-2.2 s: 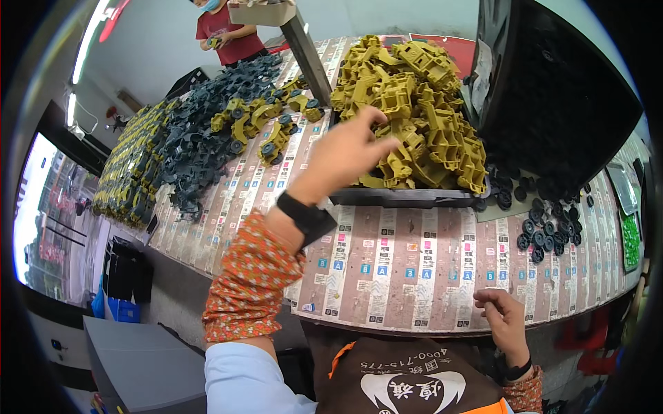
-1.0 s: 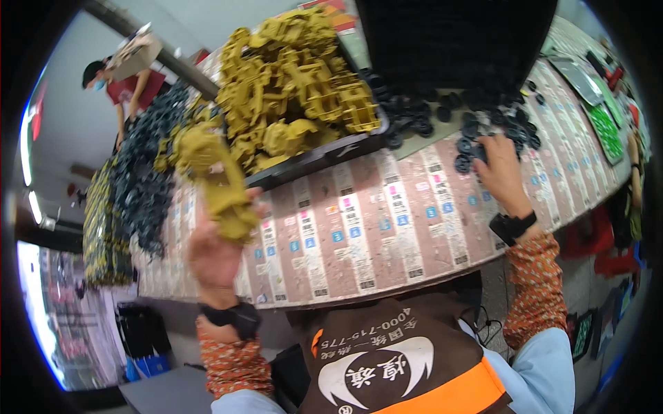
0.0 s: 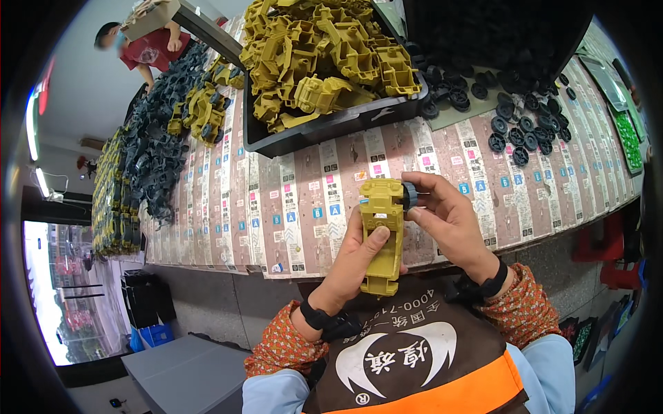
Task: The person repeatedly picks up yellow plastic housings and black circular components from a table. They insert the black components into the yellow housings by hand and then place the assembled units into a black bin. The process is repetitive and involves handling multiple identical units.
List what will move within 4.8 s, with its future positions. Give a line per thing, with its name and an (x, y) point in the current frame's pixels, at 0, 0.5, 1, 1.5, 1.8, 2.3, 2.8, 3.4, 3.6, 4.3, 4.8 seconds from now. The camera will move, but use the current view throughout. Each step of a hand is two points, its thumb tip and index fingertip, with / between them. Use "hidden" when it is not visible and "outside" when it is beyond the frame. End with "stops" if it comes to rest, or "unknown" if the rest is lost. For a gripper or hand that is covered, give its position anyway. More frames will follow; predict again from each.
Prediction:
yellow plastic toy car housing: (381, 234) (397, 240) (387, 223) (355, 202) (356, 201) (366, 205) (360, 207) (358, 209) (367, 209) (407, 235) (418, 187)
black plastic wheel: (408, 195) (419, 207) (402, 178) (345, 155) (345, 154) (360, 159) (353, 162) (350, 166) (370, 172) hidden hidden
black plastic wheel: (496, 143) (496, 143) (507, 138) (516, 133) (457, 184) (411, 218) (408, 220) (403, 224) (404, 229) hidden hidden
left hand: (383, 226)/(380, 205) (405, 237)/(393, 212) (391, 210)/(396, 203) (350, 191)/(365, 184) (367, 199)/(358, 179) (386, 209)/(364, 182) (381, 213)/(358, 187) (379, 214)/(351, 187) (390, 219)/(364, 187) (415, 233)/(408, 187) (397, 177)/(410, 156)
right hand: (413, 213)/(406, 176) (428, 234)/(418, 191) (494, 150)/(483, 132) (512, 159)/(501, 136) (459, 198)/(449, 169) (415, 228)/(410, 208) (414, 231)/(403, 210) (419, 242)/(405, 217) (421, 254)/(404, 220) (436, 221)/(430, 175) (519, 171)/(524, 168)

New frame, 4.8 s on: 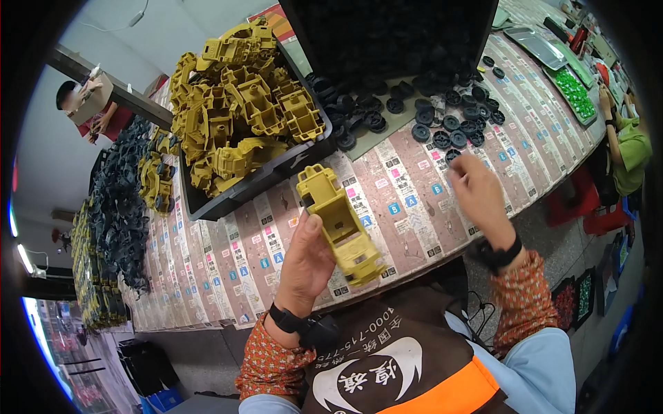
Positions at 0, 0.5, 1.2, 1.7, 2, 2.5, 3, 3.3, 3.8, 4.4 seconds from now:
yellow plastic toy car housing: (340, 224) (343, 242) (357, 259) (337, 246) (328, 244) (315, 243) (311, 238) (306, 239) (276, 268) (154, 188)
black plastic wheel: hidden hidden (334, 239) (311, 218) (302, 220) (287, 224) (270, 228) (267, 232) hidden hidden
black plastic wheel: (453, 157) (411, 189) (367, 233) (347, 211) (331, 207) (310, 206) (298, 205) (293, 208) hidden hidden
black plastic wheel: (421, 132) (421, 132) (421, 132) (419, 132) (404, 156) (366, 242) (358, 258) (355, 259) hidden hidden
left hand: (314, 221)/(329, 195) (339, 222)/(336, 207) (369, 251)/(335, 216) (347, 227)/(324, 202) (319, 224)/(320, 211) (307, 226)/(300, 209) (305, 225)/(271, 202) (307, 227)/(264, 204) (288, 265)/(224, 254) (117, 187)/(122, 193)
right hand: (449, 173)/(454, 168) (415, 194)/(416, 178) (382, 248)/(373, 216) (429, 135)/(421, 124) (409, 170)/(401, 147) (378, 256)/(360, 226) (369, 272)/(352, 240) (368, 273)/(353, 239) (350, 299)/(311, 259) (401, 250)/(385, 240)

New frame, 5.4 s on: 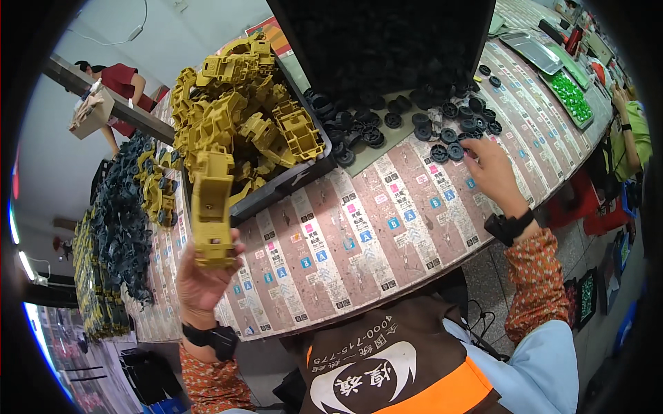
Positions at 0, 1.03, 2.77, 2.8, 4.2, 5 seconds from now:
yellow plastic toy car housing: (212, 207) (350, 275) (346, 285) (347, 285) (325, 272) (316, 279)
black plastic wheel: (469, 148) (351, 250) (356, 254) (356, 255) (330, 244) hidden
bunch of black plastic wheels: hidden (351, 141) (351, 141) (351, 141) (359, 165) (374, 177)
left hand: (187, 245)/(220, 221) (344, 272)/(346, 242) (352, 275)/(332, 250) (353, 275)/(333, 251) (331, 262)/(316, 241) (308, 261)/(321, 250)
right hand: (470, 158)/(468, 144) (359, 258)/(349, 234) (364, 263)/(358, 246) (364, 265)/(359, 249) (350, 157)/(340, 142) (398, 208)/(385, 189)

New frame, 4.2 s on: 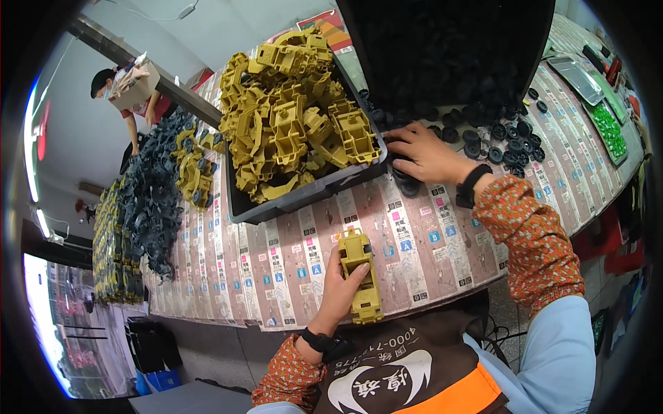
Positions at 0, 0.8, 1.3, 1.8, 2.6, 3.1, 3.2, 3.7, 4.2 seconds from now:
yellow plastic toy car housing: (359, 275) (351, 280) (339, 270) (327, 280) (341, 276) (341, 277) (342, 278) (351, 272) (382, 270)
black plastic wheel: (368, 248) hidden hidden (316, 247) (336, 243) (341, 246) (345, 252) (356, 242) (414, 293)
bunch of black plastic wheels: (406, 174) (419, 188) (423, 182) stops
black plastic wheel: hidden hidden hidden (413, 265) (386, 293) (386, 293) (385, 295) (366, 288) (346, 281)
left hand: (366, 266)/(354, 244) (346, 263)/(358, 253) (330, 261)/(334, 244) (325, 272)/(331, 256) (345, 271)/(338, 254) (353, 276)/(338, 255) (350, 276)/(336, 257) (362, 270)/(353, 251) (335, 291)/(348, 252)
right hand: (398, 164)/(390, 148) (439, 222)/(429, 201) (453, 244)/(439, 221) (424, 278)/(409, 252) (392, 304)/(380, 280) (395, 307)/(385, 279) (398, 315)/(384, 278) (408, 308)/(383, 281) (428, 264)/(424, 263)

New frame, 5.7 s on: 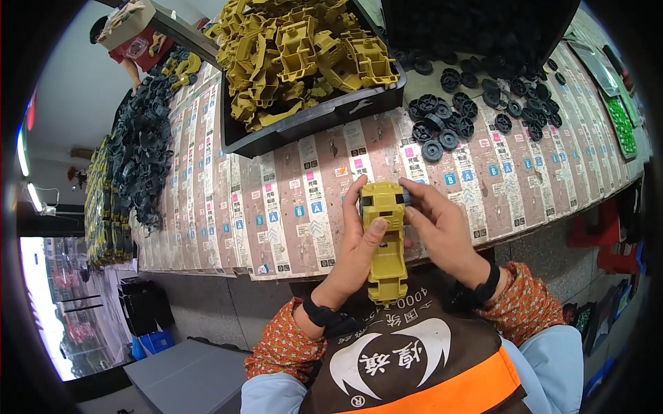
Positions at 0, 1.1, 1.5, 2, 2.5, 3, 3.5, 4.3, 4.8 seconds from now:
yellow plastic toy car housing: (384, 243) (341, 218) (339, 216) (340, 216) (339, 216) (312, 231) (229, 220) hidden hidden
yellow plastic toy car housing: (296, 50) (296, 50) (296, 50) (296, 50) (296, 50) (296, 50) (296, 50) (307, 36) (264, 55)
black plastic wheel: (367, 201) hidden hidden hidden (299, 193) (275, 215) hidden hidden hidden
black plastic wheel: (402, 197) (341, 169) (337, 167) (332, 165) (330, 171) (298, 191) hidden hidden hidden
black plastic wheel: (432, 151) (432, 150) (423, 169) (384, 230) (385, 228) (355, 251) hidden hidden hidden
left hand: (383, 217)/(364, 179) (338, 197)/(334, 179) (332, 194)/(333, 179) (336, 193)/(303, 165) (348, 202)/(293, 167) (315, 218)/(268, 195) (213, 205)/(232, 197) (329, 43)/(295, 16) (250, 37)/(270, 38)
right hand: (408, 211)/(403, 182) (438, 157)/(437, 144) (427, 175)/(420, 155) (393, 234)/(377, 215) (396, 236)/(385, 216) (387, 264)/(360, 244) (389, 232)/(374, 225) (458, 218)/(447, 215) (469, 148)/(467, 131)

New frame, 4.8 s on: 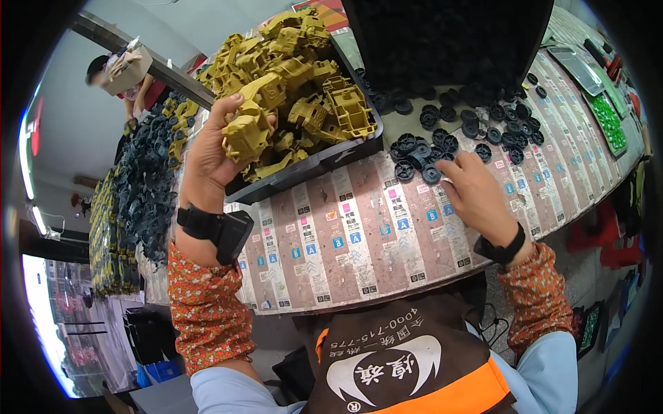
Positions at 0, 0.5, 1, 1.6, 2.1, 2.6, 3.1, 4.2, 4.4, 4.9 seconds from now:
yellow plastic toy car housing: (252, 116) (294, 233) (349, 267) (360, 274) (367, 274) (374, 277) (330, 255) (329, 249) (327, 249) (326, 254)
black plastic wheel: (432, 174) (428, 208) (384, 233) (381, 234) (381, 237) (388, 243) (329, 212) (318, 211) (312, 212) (317, 222)
left hand: (238, 99)/(257, 95) (260, 228)/(303, 191) (324, 248)/(358, 231) (352, 258)/(363, 240) (358, 260)/(364, 241) (373, 266)/(369, 239) (328, 247)/(333, 230) (335, 243)/(327, 224) (331, 244)/(324, 224) (333, 247)/(322, 230)
right hand: (448, 183)/(445, 167) (435, 207)/(433, 206) (396, 239)/(388, 231) (387, 238)/(382, 235) (387, 252)/(383, 245) (398, 259)/(392, 246) (410, 166)/(403, 162) (374, 259)/(366, 243) (376, 263)/(367, 244) (380, 290)/(364, 253)

